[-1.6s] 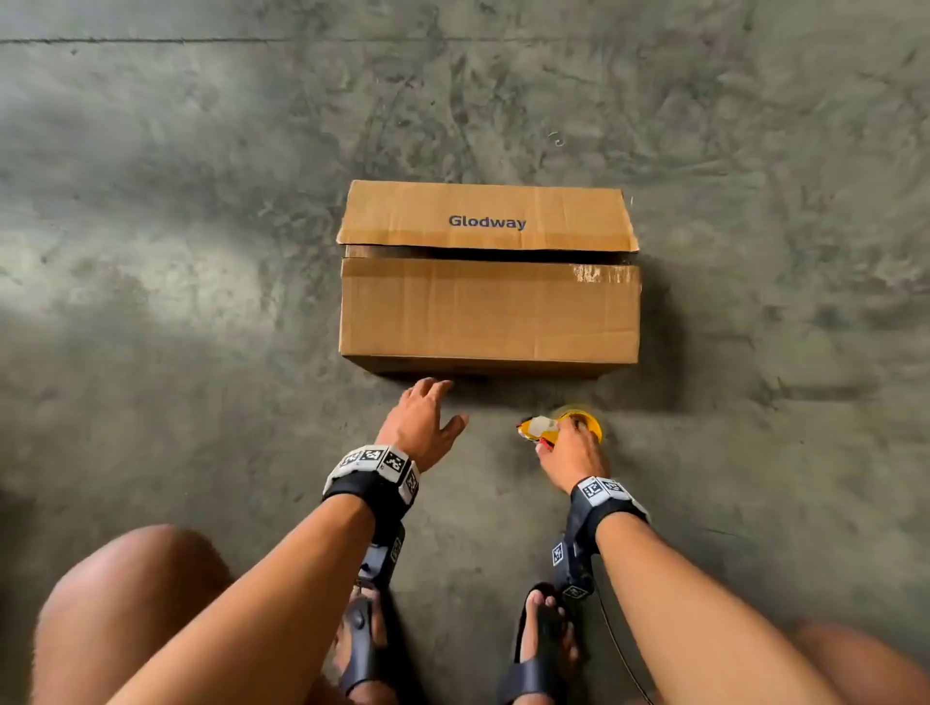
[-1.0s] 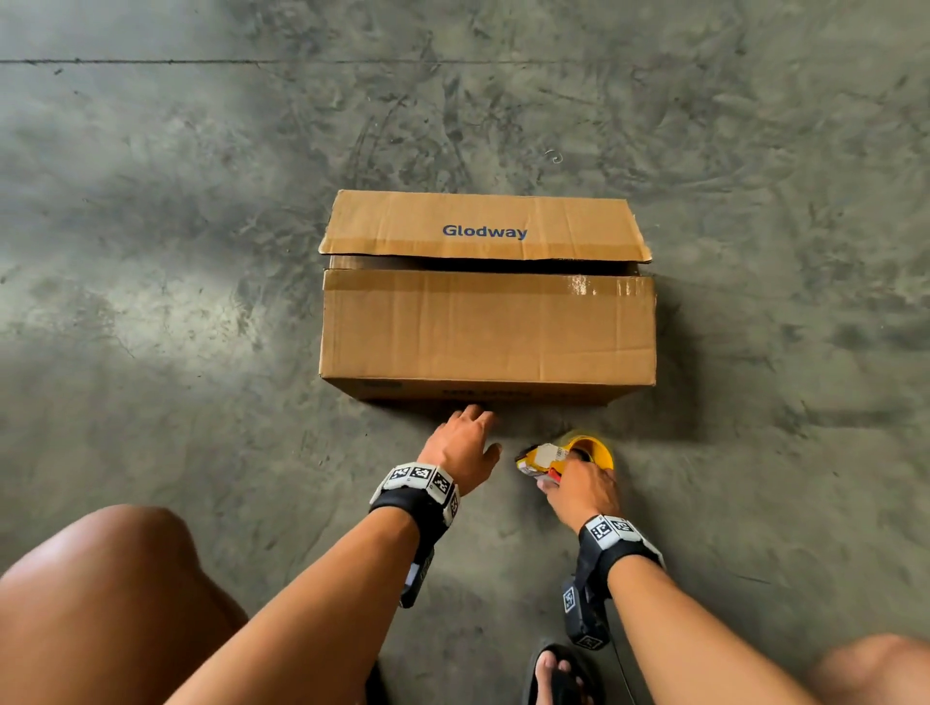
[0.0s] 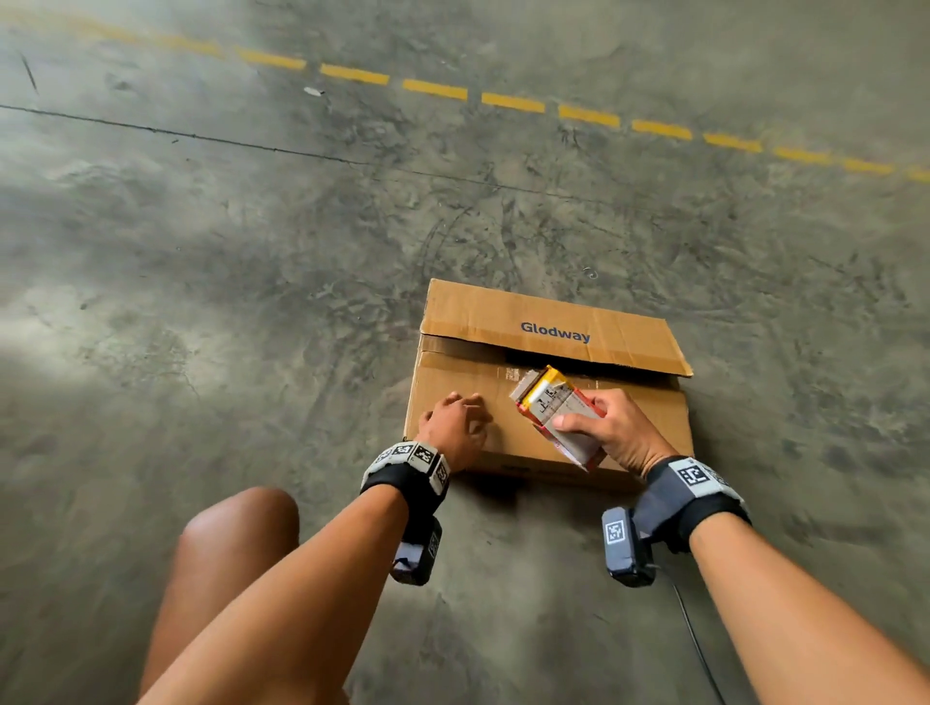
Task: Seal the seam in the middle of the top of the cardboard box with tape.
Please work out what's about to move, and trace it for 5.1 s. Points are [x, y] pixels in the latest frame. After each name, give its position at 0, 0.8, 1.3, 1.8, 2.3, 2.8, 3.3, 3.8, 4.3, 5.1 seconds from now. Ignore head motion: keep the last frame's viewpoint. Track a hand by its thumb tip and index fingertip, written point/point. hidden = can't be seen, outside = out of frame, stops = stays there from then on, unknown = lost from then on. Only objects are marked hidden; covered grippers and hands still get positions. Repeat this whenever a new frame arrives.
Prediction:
red tape dispenser with clear tape roll: [561, 417] [525, 404] [527, 394] [525, 365] [499, 333] [477, 323] [469, 331] [465, 331] [481, 324] [483, 339]
left hand: [483, 427]/[493, 419] [477, 377]/[478, 388] [475, 366]/[471, 377] [468, 344]/[464, 347] [444, 315]/[447, 322] [422, 315]/[424, 323] [415, 322]/[417, 331] [402, 330]/[404, 342] [391, 334]/[395, 343] [415, 353]/[411, 367]
right hand: [555, 418]/[558, 423] [512, 404]/[518, 408] [515, 390]/[520, 398] [527, 393]/[533, 374] [494, 340]/[498, 325] [468, 320]/[477, 315] [457, 335]/[467, 331] [452, 332]/[461, 328] [468, 328]/[474, 318] [472, 344]/[477, 335]

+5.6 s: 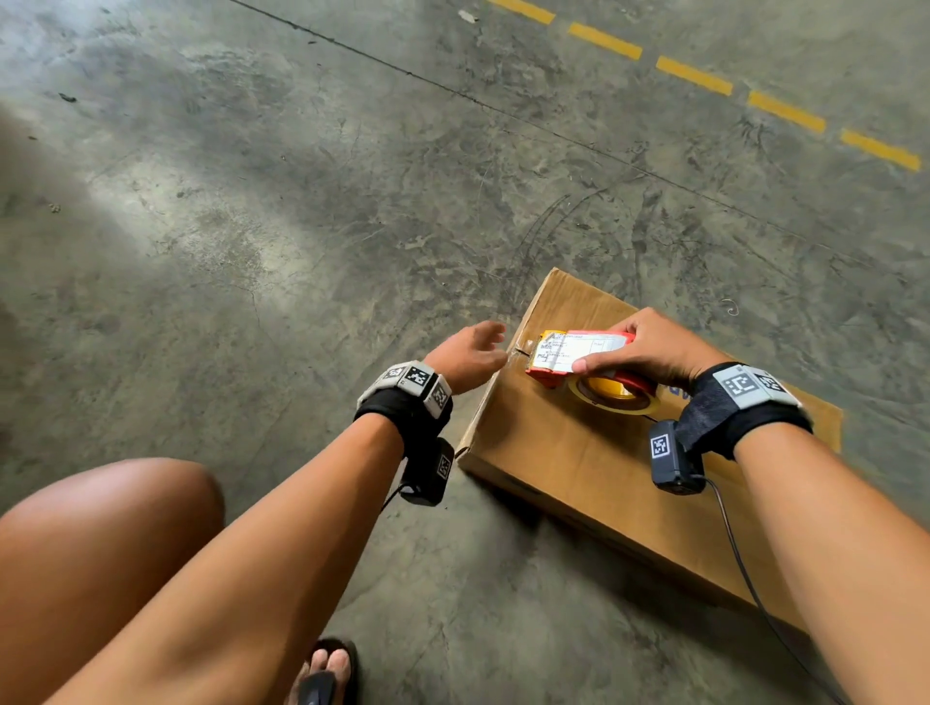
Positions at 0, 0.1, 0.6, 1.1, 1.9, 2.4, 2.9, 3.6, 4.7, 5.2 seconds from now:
red tape dispenser with clear tape roll: [593, 368] [591, 366] [598, 366] [602, 369] [692, 401] [680, 416] [684, 419] [719, 439] [757, 455] [760, 457]
left hand: [502, 360]/[503, 333] [535, 401]/[517, 346] [567, 437]/[512, 342] [567, 436]/[509, 339] [567, 437]/[514, 339] [567, 438]/[570, 360] [607, 454]/[574, 367] [604, 449]/[575, 366] [651, 479]/[635, 396] [652, 480]/[636, 396]
right hand: [572, 369]/[584, 362] [570, 368]/[585, 363] [593, 363]/[600, 363] [600, 361]/[609, 364] [685, 385]/[697, 395] [676, 409]/[684, 414] [678, 407]/[689, 419] [716, 427]/[719, 432] [779, 451]/[753, 449] [764, 445]/[768, 452]

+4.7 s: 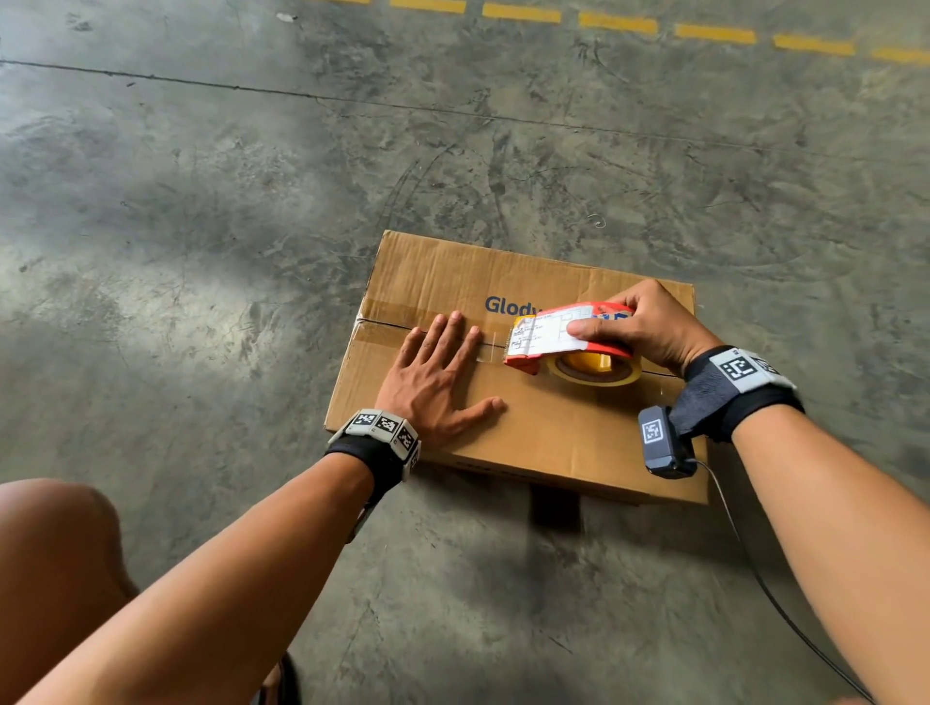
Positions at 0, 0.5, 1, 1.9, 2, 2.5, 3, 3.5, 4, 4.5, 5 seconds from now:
red tape dispenser with clear tape roll: [575, 342] [589, 344] [633, 356] [639, 355] [638, 352] [664, 350] [685, 360] [687, 359] [667, 371] [649, 371] [684, 373]
left hand: [501, 397]/[476, 325] [501, 397]/[475, 325] [505, 398]/[479, 320] [542, 388]/[537, 341] [543, 389]/[538, 341] [543, 389]/[537, 341] [543, 390]/[537, 342] [579, 403]/[561, 344] [571, 416]/[553, 353] [568, 403]/[556, 352] [570, 404]/[556, 351]
right hand: [571, 329]/[587, 339] [586, 330]/[598, 337] [620, 344]/[639, 354] [637, 349]/[645, 356] [633, 347]/[643, 349] [657, 347]/[675, 350] [692, 353]/[695, 356] [690, 351]/[698, 360] [660, 361]/[673, 370] [648, 360]/[656, 366] [674, 357]/[698, 370]

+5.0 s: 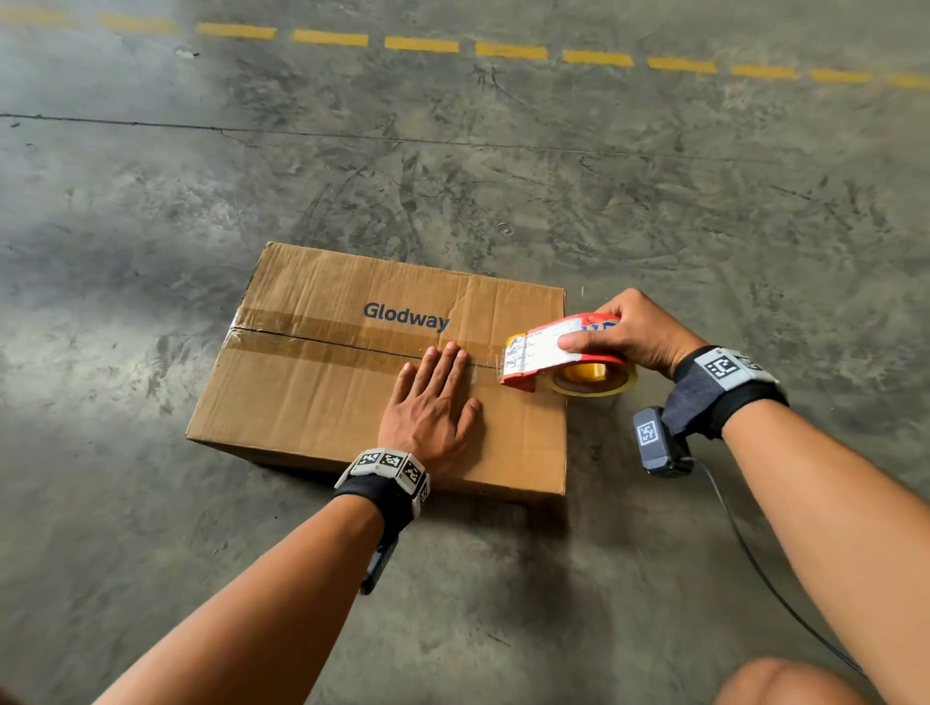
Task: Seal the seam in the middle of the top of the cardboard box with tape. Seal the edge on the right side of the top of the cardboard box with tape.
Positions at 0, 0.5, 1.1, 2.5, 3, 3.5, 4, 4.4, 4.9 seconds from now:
red tape dispenser with clear tape roll: [568, 355] [619, 360] [637, 372] [665, 393] [669, 387] [646, 425] [710, 400] [743, 372] [721, 375]
brown Glodway cardboard box: [389, 366] [389, 366] [389, 366] [389, 366] [389, 366] [389, 366] [389, 366] [389, 366] [412, 368]
left hand: [474, 398]/[459, 349] [475, 399]/[460, 351] [546, 413]/[535, 362] [570, 420]/[593, 365] [589, 418]/[592, 377] [586, 419]/[583, 374] [586, 420]/[589, 372] [604, 429]/[591, 410] [548, 432]/[538, 348]
right hand: [556, 341]/[580, 351] [608, 353]/[634, 357] [630, 364]/[650, 376] [663, 392]/[689, 404] [648, 381]/[696, 394] [622, 422]/[658, 411] [703, 391]/[729, 409] [751, 363]/[743, 361] [734, 355]/[728, 365]

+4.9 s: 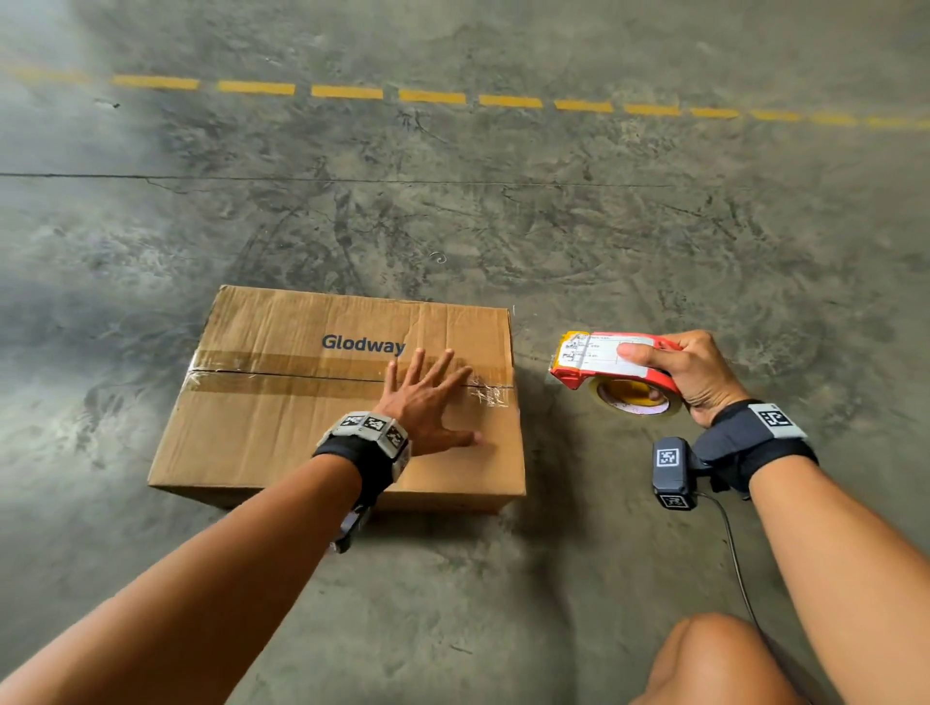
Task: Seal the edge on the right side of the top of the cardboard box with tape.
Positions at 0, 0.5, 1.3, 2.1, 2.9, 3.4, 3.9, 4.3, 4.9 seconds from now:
red tape dispenser with clear tape roll: [618, 369] [570, 355] [541, 362] [521, 365] [507, 383] [509, 403] [511, 409] [512, 418] [509, 418]
brown Glodway cardboard box: [349, 391] [346, 411] [341, 438] stops
left hand: [482, 437]/[468, 362] [454, 459]/[424, 374] [473, 358]/[485, 379] [468, 329]/[474, 338] [464, 301]/[462, 307] [469, 300]/[463, 303] [472, 310]/[464, 313] [478, 314]/[480, 311] [490, 318]/[481, 323]
right hand: [624, 351]/[624, 361] [577, 334]/[580, 346] [550, 339]/[550, 348] [519, 340]/[520, 360] [504, 352]/[500, 374] [503, 374]/[500, 390] [503, 382]/[501, 399] [508, 390]/[501, 405] [506, 388]/[506, 416]

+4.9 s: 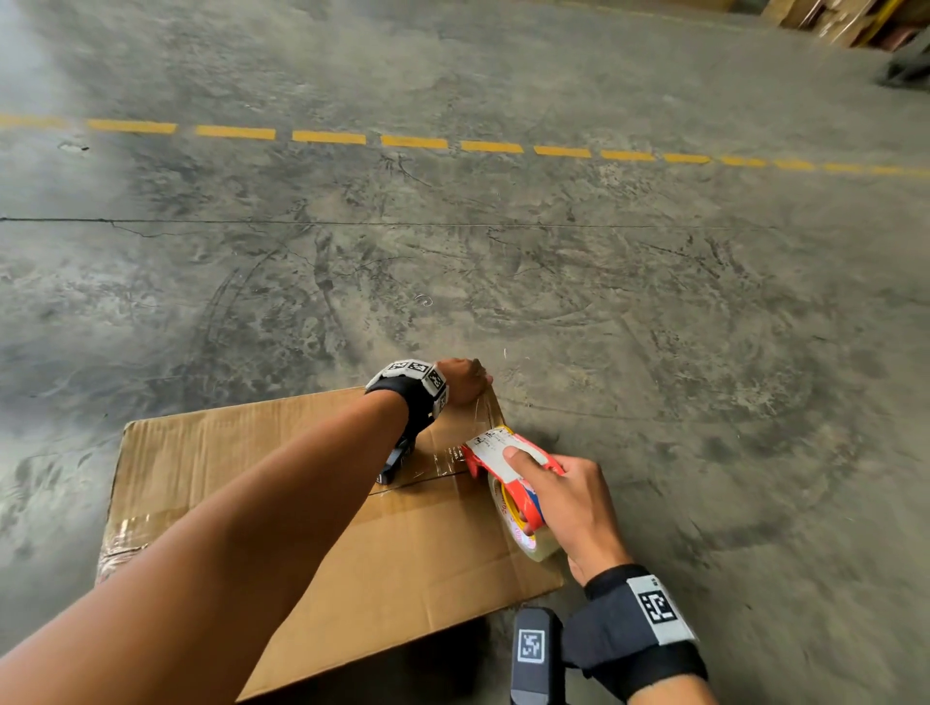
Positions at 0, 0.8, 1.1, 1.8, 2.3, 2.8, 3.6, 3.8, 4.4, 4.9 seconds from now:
red tape dispenser with clear tape roll: [514, 486] [512, 486] [513, 484] [539, 518] [555, 576] [569, 638] [582, 688] [578, 690] stops
left hand: [484, 367]/[473, 372] [483, 367]/[469, 378] [465, 408]/[482, 382] [464, 415]/[483, 385] [490, 434]/[484, 389] [496, 458]/[485, 391] [494, 462]/[484, 391] [496, 463]/[485, 393] [478, 608]/[519, 478] [509, 649]/[536, 547]
right hand: [509, 451]/[510, 483] [505, 448]/[514, 484] [509, 452]/[512, 487] [539, 482]/[540, 528] [556, 540]/[554, 566] [571, 604]/[568, 620] [588, 669]/[595, 703] [586, 674]/[589, 702] [578, 670]/outside [579, 676]/outside

